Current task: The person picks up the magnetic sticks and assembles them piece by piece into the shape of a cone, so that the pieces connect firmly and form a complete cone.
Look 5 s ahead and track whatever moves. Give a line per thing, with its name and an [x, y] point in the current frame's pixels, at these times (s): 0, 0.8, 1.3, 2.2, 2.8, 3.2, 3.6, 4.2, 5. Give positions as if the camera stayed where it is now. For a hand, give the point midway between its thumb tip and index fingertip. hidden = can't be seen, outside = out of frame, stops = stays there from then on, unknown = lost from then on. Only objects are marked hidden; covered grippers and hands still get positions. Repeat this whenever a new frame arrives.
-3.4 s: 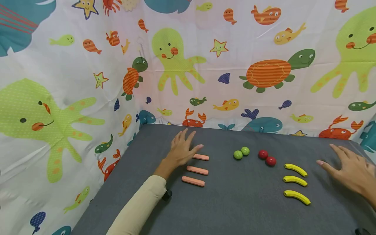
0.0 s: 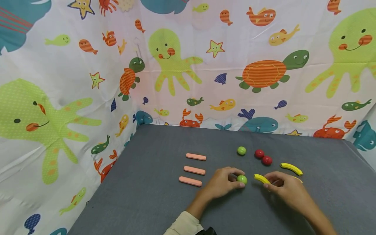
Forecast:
green magnetic ball: [242, 180] [243, 183] [243, 184] [245, 184] [252, 183] [254, 184] [255, 185] [256, 189] [256, 189]
curved yellow magnetic stick: [266, 181] [260, 188] [260, 189] [255, 195] [252, 198] [251, 198] [244, 193] stops
left hand: [245, 179] [246, 182] [246, 182] [243, 182] [248, 191] [249, 196] [244, 188] [244, 192] [245, 193]
right hand: [264, 181] [258, 187] [257, 188] [245, 181] [248, 179] [251, 181] [252, 182] [265, 173] [288, 171]

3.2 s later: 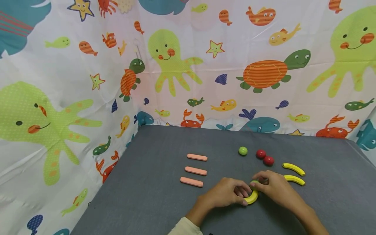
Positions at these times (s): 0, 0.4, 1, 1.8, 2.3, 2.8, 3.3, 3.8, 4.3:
green magnetic ball: [255, 185] [256, 186] [256, 191] [256, 191] [256, 191] [256, 191] [256, 191] [258, 193] [259, 196]
curved yellow magnetic stick: [252, 198] [245, 193] [244, 195] [244, 196] [244, 196] [244, 196] [244, 197] [245, 199] [246, 200]
curved yellow magnetic stick: [294, 179] [294, 179] [294, 179] [290, 178] [293, 182] [292, 183] [289, 182] [276, 182] [268, 183]
left hand: [250, 197] [244, 189] [245, 193] [246, 194] [245, 194] [245, 194] [245, 195] [246, 196] [246, 198]
right hand: [251, 182] [253, 183] [266, 174] [289, 172] [289, 177] [288, 180] [285, 178] [275, 177] [267, 178]

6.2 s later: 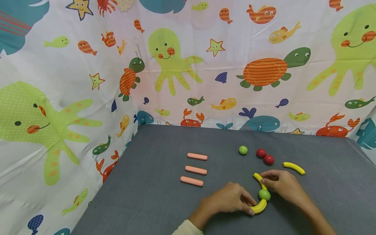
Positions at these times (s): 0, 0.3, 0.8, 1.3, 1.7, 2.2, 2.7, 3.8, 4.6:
green magnetic ball: [243, 150] [243, 150] [243, 150] [243, 150] [243, 150] [244, 150] [244, 151] [239, 161] [240, 173]
curved yellow magnetic stick: [258, 208] [265, 212] [268, 212] stops
left hand: [256, 209] [261, 215] [264, 216] [259, 193] [245, 157] [244, 146] [248, 149] [244, 158] [243, 172]

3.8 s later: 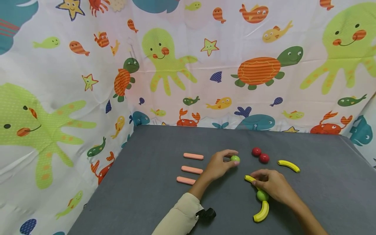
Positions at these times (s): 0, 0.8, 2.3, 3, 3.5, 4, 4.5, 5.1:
green magnetic ball: [263, 195] [263, 195] [263, 195] [263, 195] [263, 195] [259, 200] [251, 199] [244, 196]
green magnetic ball: [235, 160] [235, 172] [239, 175] [238, 175] [238, 176] [248, 174] [258, 176] [263, 182]
curved yellow magnetic stick: [263, 213] [263, 213] [263, 213] [263, 213] [260, 212] [251, 210] [236, 199] [231, 190]
curved yellow magnetic stick: [254, 181] [255, 182] [252, 182] [255, 188] [255, 188] [259, 186] [262, 192] [258, 196]
left hand: [239, 157] [239, 170] [240, 174] [250, 195] [261, 214] [249, 211] [235, 195] [232, 181]
right hand: [251, 179] [252, 179] [250, 179] [238, 173] [235, 173] [244, 171] [254, 173] [261, 179]

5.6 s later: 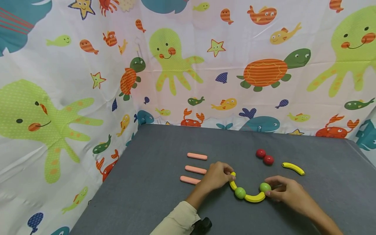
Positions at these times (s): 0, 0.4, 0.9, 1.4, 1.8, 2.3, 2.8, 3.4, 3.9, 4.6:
green magnetic ball: [240, 193] [232, 185] [231, 183] hidden hidden hidden hidden [227, 182] stops
green magnetic ball: [265, 189] [259, 190] stops
curved yellow magnetic stick: [233, 182] [230, 173] stops
curved yellow magnetic stick: [255, 198] [245, 195] [243, 194] [245, 195] [245, 195] hidden hidden hidden hidden hidden
curved yellow magnetic stick: [294, 167] [294, 167] [294, 167] [294, 167] [294, 167] [294, 167] [294, 167] [292, 172] [292, 174] [287, 171]
left hand: [235, 174] [234, 167] [235, 165] [247, 171] [258, 184] [262, 189] stops
right hand: [264, 186] [260, 188] [259, 189] [266, 174] [273, 162] [286, 161] [292, 164] [292, 169] [290, 170] [286, 167]

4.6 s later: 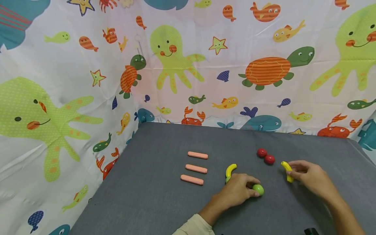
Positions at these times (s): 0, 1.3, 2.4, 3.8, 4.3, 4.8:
green magnetic ball: [227, 180] [227, 179] hidden [240, 193] stops
green magnetic ball: [258, 190] [257, 189] [258, 189] [268, 194] stops
curved yellow magnetic stick: [230, 170] [228, 169] [232, 168] [237, 180] stops
curved yellow magnetic stick: hidden hidden [242, 193] [256, 202] stops
curved yellow magnetic stick: [288, 171] [267, 179] stops
left hand: [261, 188] [260, 188] [243, 166] [240, 174] [241, 174] [244, 168]
right hand: [288, 167] [265, 175] [265, 175] [262, 177] stops

